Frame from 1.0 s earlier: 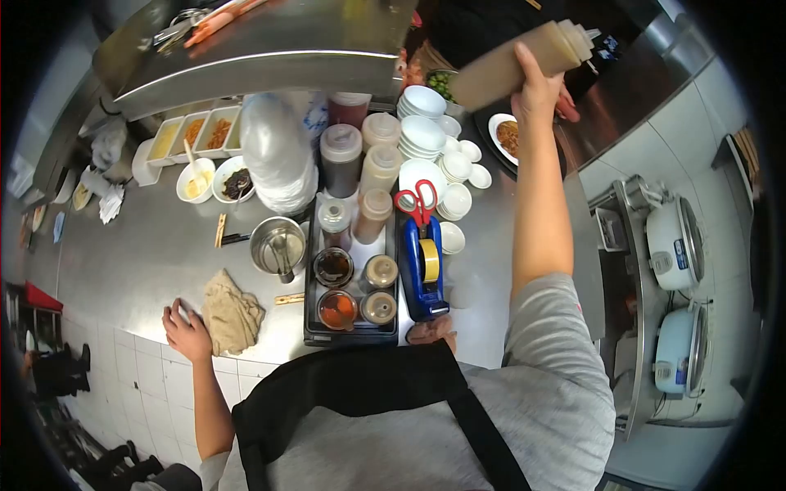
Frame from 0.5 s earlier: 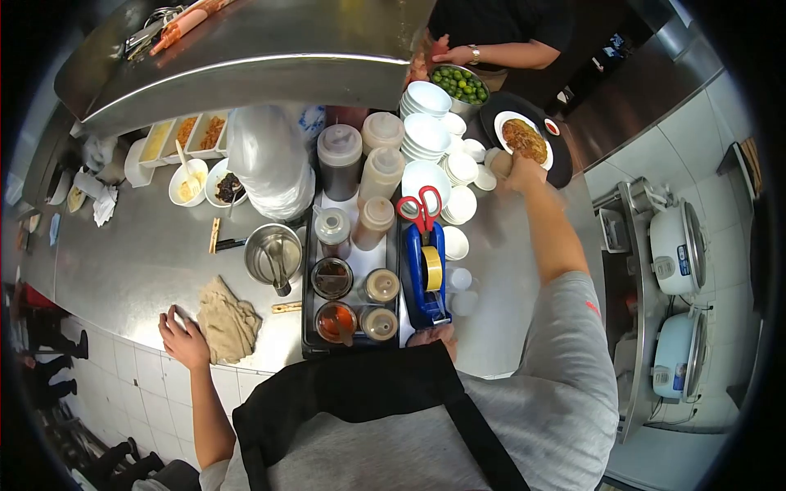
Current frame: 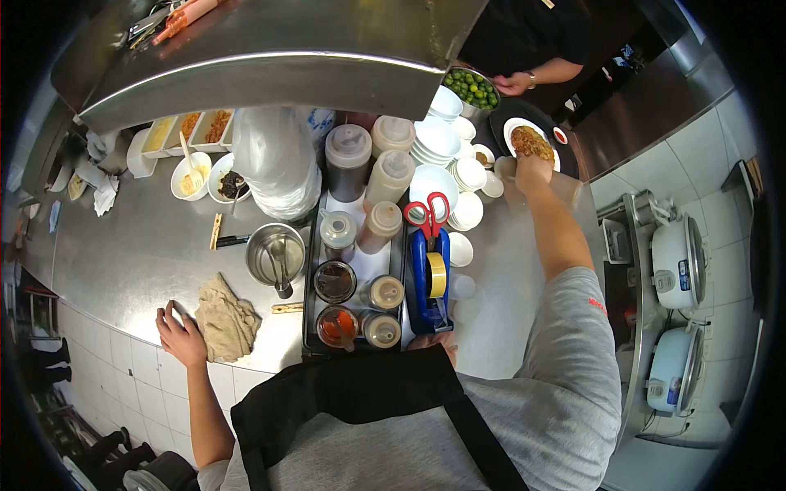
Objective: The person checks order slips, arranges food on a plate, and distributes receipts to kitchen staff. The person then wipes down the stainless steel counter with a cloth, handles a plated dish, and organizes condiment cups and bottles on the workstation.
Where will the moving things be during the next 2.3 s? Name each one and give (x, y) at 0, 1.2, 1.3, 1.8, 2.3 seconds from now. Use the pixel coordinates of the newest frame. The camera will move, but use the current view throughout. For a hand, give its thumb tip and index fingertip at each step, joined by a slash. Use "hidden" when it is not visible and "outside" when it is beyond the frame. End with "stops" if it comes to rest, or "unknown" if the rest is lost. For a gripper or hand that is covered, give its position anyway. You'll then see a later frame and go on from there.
large squeeze bottle of brown sauce: (540, 182) (499, 94) (459, 81) (396, 92) (399, 98)
right hand: (526, 166)/(523, 160) (510, 82)/(520, 69) (460, 72)/(476, 53) (391, 101)/(411, 71) (335, 185)/(353, 133)

